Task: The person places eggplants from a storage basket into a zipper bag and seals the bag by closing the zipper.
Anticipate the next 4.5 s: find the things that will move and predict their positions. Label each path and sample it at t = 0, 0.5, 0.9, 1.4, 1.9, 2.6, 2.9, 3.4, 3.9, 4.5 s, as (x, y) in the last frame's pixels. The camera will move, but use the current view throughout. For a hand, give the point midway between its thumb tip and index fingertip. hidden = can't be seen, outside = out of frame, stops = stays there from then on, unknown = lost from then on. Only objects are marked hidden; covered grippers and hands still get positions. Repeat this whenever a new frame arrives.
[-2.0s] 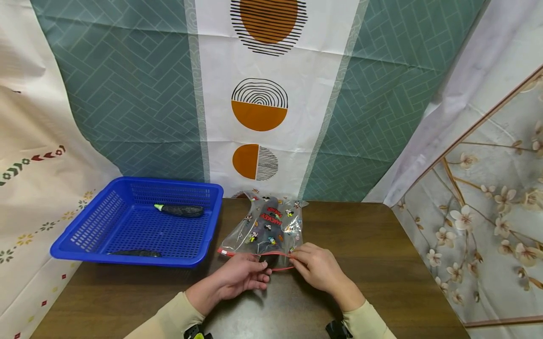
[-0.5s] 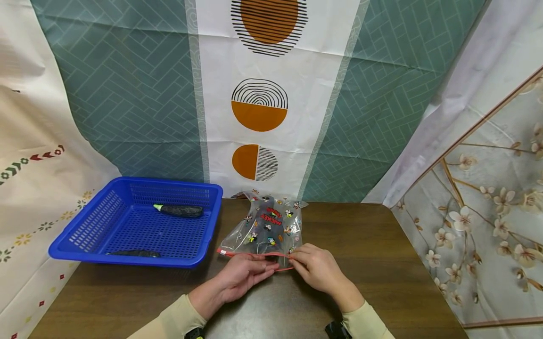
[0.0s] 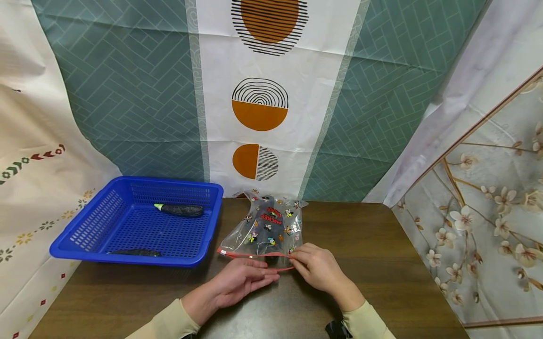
left hand: (264, 269) (266, 267) (259, 253) (243, 230) (219, 207) (201, 194) (198, 197) (191, 199) (184, 206) (179, 211)

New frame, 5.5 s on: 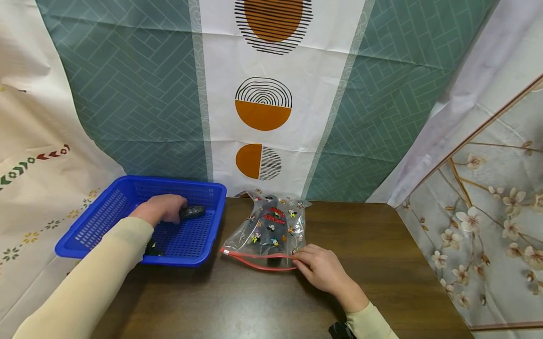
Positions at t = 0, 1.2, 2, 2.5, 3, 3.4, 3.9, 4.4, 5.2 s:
dark eggplant with green stem: hidden (192, 213) (197, 202) (205, 189) (214, 184) (219, 187) (234, 199) (253, 220) (264, 241)

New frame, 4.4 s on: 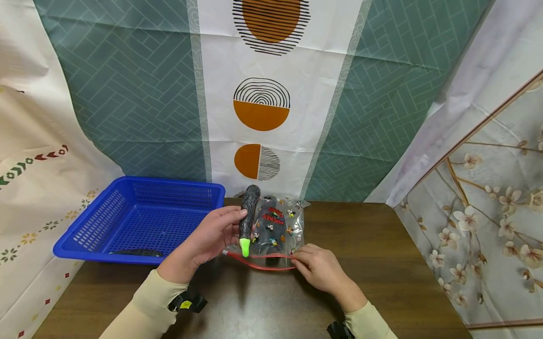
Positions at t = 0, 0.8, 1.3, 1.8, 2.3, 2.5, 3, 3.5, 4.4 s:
dark eggplant with green stem: (249, 218) (262, 239) (267, 252) (271, 262) (272, 274) (270, 281) (266, 286) (268, 284) (271, 275)
left hand: (246, 214) (260, 237) (266, 251) (269, 263) (271, 276) (268, 282) (266, 288) (268, 285) (269, 279)

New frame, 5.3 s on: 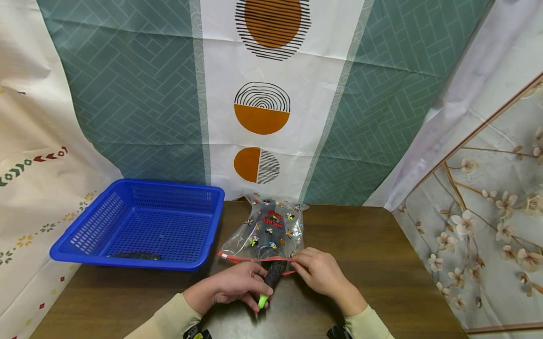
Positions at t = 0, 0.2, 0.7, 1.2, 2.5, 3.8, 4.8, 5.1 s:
dark eggplant with green stem: (274, 273) (275, 271) (276, 268) (277, 262) (280, 244) stops
left hand: (270, 288) (270, 288) (270, 288) (270, 288) (271, 279) (268, 279) (255, 258) (240, 242)

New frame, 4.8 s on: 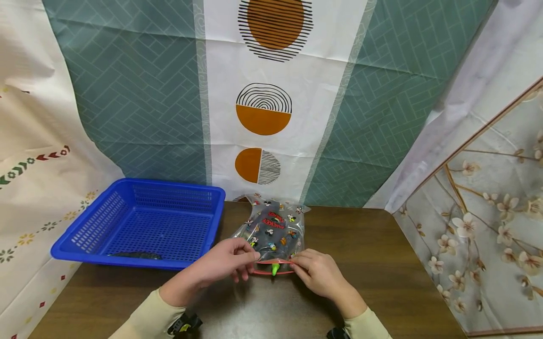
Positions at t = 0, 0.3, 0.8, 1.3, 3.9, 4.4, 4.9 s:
dark eggplant with green stem: (135, 255) (135, 255) (135, 255) hidden hidden (141, 253) (154, 243)
left hand: (255, 259) (241, 242) (216, 226) (192, 219) unknown

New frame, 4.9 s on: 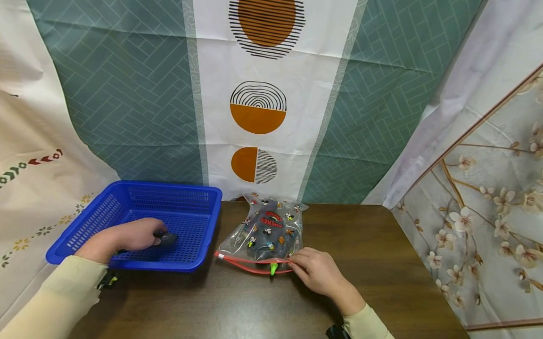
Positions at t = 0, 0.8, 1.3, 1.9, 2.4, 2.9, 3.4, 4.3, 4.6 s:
dark eggplant with green stem: (150, 245) (171, 229) (189, 223) (202, 220) (213, 219) (224, 227) (234, 240) (252, 263) (252, 270)

